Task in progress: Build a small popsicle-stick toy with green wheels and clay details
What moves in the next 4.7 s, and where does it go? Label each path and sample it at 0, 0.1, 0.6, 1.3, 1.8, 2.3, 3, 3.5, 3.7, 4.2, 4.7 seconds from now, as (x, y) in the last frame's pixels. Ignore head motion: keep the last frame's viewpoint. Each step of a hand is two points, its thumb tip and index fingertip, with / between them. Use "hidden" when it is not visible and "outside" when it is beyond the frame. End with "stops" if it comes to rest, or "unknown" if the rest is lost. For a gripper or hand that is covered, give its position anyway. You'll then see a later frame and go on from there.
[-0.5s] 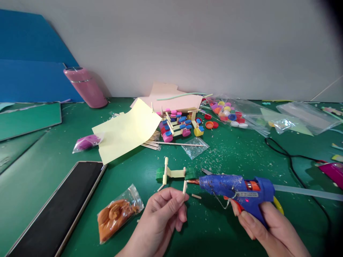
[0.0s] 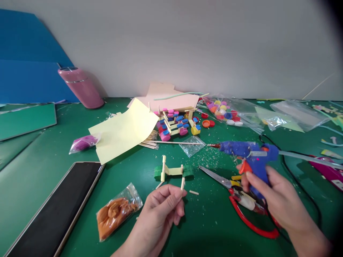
blue hot glue gun: (252, 153) (249, 148) (241, 152) stops
short wooden stick piece: (194, 192) (194, 192) (194, 192) (192, 190) (191, 188) (189, 188) stops
left hand: (184, 190)/(186, 199) (185, 192)/(186, 198) (185, 192)/(187, 200) (184, 192)/(184, 203) stops
right hand: (247, 174)/(246, 178) (248, 163)/(247, 165) (229, 172)/(227, 168) (201, 195)/(198, 197) (191, 185)/(193, 184) (186, 192)/(190, 185) (185, 189)/(188, 184) (186, 190)/(187, 193) stops

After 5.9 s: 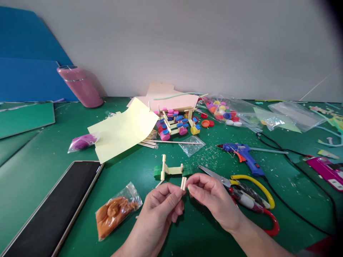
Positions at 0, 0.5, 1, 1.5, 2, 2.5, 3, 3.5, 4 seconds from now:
pale wooden stick piece: (182, 183) (186, 188) (188, 188) (187, 186) (187, 187) (185, 184) (190, 191) (191, 193) (189, 189)
short wooden stick piece: (185, 184) (188, 188) (189, 188) (188, 187) (189, 187) (187, 185) (192, 192) (193, 194) (191, 190)
left hand: (184, 189)/(183, 201) (187, 192)/(191, 209) (189, 194)/(190, 205) (189, 194)/(191, 206) (189, 194)/(189, 206) (187, 191)/(186, 202) (191, 196)/(189, 208) (189, 199)/(187, 209) (190, 193)/(188, 207)
right hand: (187, 187)/(186, 192) (188, 197)/(180, 192) (186, 199)/(185, 195) (188, 192)/(191, 198) (187, 193)/(188, 197) (190, 188)/(187, 188) (195, 181)/(193, 192) (192, 182)/(195, 194) (198, 175)/(192, 187)

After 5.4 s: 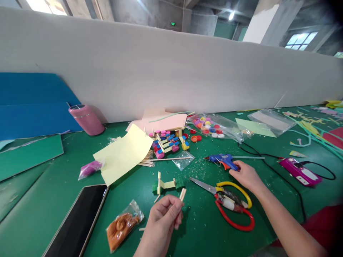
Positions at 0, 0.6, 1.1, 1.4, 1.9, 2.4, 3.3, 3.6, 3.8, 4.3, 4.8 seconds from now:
blue hot glue gun: (224, 161) (221, 179) (214, 196) (215, 192) (215, 191) (215, 192) (216, 199) (216, 201) (217, 201) (217, 195) (216, 191)
pale wooden stick piece: (182, 194) (172, 191) (173, 192) (173, 192) (174, 193) (174, 193) (174, 193) (174, 193) (175, 193) (174, 194) (177, 196)
short wooden stick piece: (184, 195) (174, 192) (175, 193) (175, 193) (175, 193) (176, 194) (176, 194) (176, 194) (176, 194) (176, 194) (178, 196)
left hand: (183, 199)/(181, 210) (173, 197)/(174, 207) (173, 197)/(172, 209) (173, 197)/(174, 207) (173, 200)/(174, 208) stops
right hand: (231, 170)/(230, 167) (223, 198)/(228, 204) (217, 213)/(211, 205) (218, 209)/(213, 207) (218, 208)/(214, 208) (218, 208)/(216, 211) (219, 215)/(215, 217) (220, 219)/(216, 217) (220, 220)/(215, 217) (219, 212)/(218, 214) (219, 207)/(218, 211)

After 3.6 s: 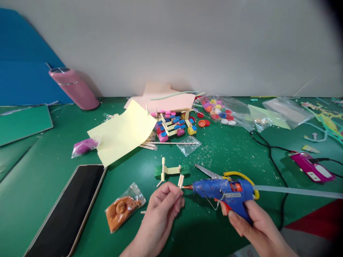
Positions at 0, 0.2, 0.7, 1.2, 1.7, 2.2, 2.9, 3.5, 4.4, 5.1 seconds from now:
blue hot glue gun: (226, 192) (226, 192) (229, 187) (228, 182) (229, 146) (226, 147) stops
pale wooden stick piece: (180, 181) (180, 181) (180, 182) (182, 184) (197, 201) (191, 215) (159, 176) (184, 172) (187, 178) (188, 180)
short wooden stick piece: (182, 182) (182, 182) (182, 182) (185, 185) (199, 203) (193, 219) (163, 178) (186, 172) (189, 179) (190, 181)
short wooden stick piece: (159, 183) (159, 183) (159, 183) (159, 183) (159, 183) (159, 183) hidden hidden (193, 181) (193, 181)
left hand: (180, 187)/(179, 198) (180, 188)/(179, 198) (180, 188)/(180, 200) (181, 189)/(181, 199) (196, 208)/(192, 219) (186, 227)/(185, 233) (159, 189)/(160, 202) (185, 180)/(185, 192) (188, 185)/(187, 197) (189, 186)/(188, 199)
right hand: (230, 212)/(222, 207) (230, 212)/(222, 207) (231, 205)/(226, 205) (231, 200)/(227, 203) (232, 153)/(231, 153) (180, 192)/(174, 190) (174, 195)/(170, 197) (192, 190)/(191, 193) (195, 176)/(194, 179) (193, 176)/(194, 179)

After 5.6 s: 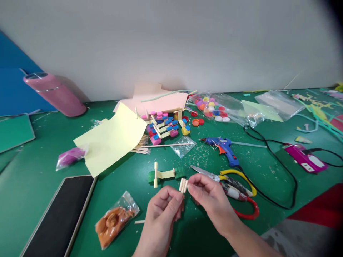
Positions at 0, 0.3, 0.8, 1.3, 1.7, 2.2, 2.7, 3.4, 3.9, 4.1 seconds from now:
pale wooden stick piece: (181, 185) (182, 185) (183, 187) (182, 187) (183, 187) (183, 188) (183, 188) (191, 196) stops
short wooden stick piece: (183, 186) (184, 186) (185, 188) (185, 188) (185, 188) (186, 188) (186, 189) (193, 198) stops
short wooden stick piece: (185, 186) (186, 187) (188, 188) (187, 188) (187, 188) (188, 189) (188, 189) (196, 200) stops
left hand: (183, 192)/(182, 206) (183, 193)/(182, 207) (185, 195)/(183, 208) (186, 195)/(183, 208) (185, 194)/(184, 207) (186, 195)/(185, 208) (187, 195)/(184, 208) (190, 201)/(189, 216) stops
right hand: (187, 184)/(187, 187) (185, 189)/(187, 193) (186, 188)/(189, 195) (186, 189)/(188, 194) (186, 189)/(188, 194) (188, 190)/(189, 198) (188, 190)/(189, 198) (194, 204)/(184, 196) (194, 206)/(187, 204) (194, 205)/(187, 205)

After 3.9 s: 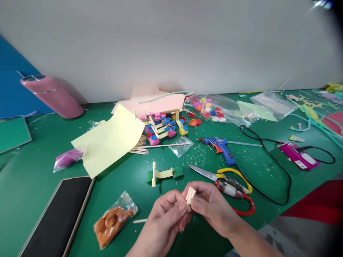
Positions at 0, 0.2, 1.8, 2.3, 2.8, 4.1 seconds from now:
pale wooden stick piece: (189, 194) (189, 194) (179, 186) (170, 197) (170, 196) (174, 198)
short wooden stick piece: (191, 196) (191, 196) (181, 186) (173, 197) (173, 196) (177, 197)
short wooden stick piece: (193, 197) (193, 197) (184, 186) (175, 197) (175, 197) (179, 197)
red and yellow scissors: (220, 181) (220, 181) (220, 181) (220, 181) (220, 181) (225, 172)
left hand: (187, 201)/(187, 213) (187, 200)/(187, 212) (180, 193)/(180, 204) (172, 205)/(173, 219) (170, 203)/(173, 219) (174, 205)/(177, 219)

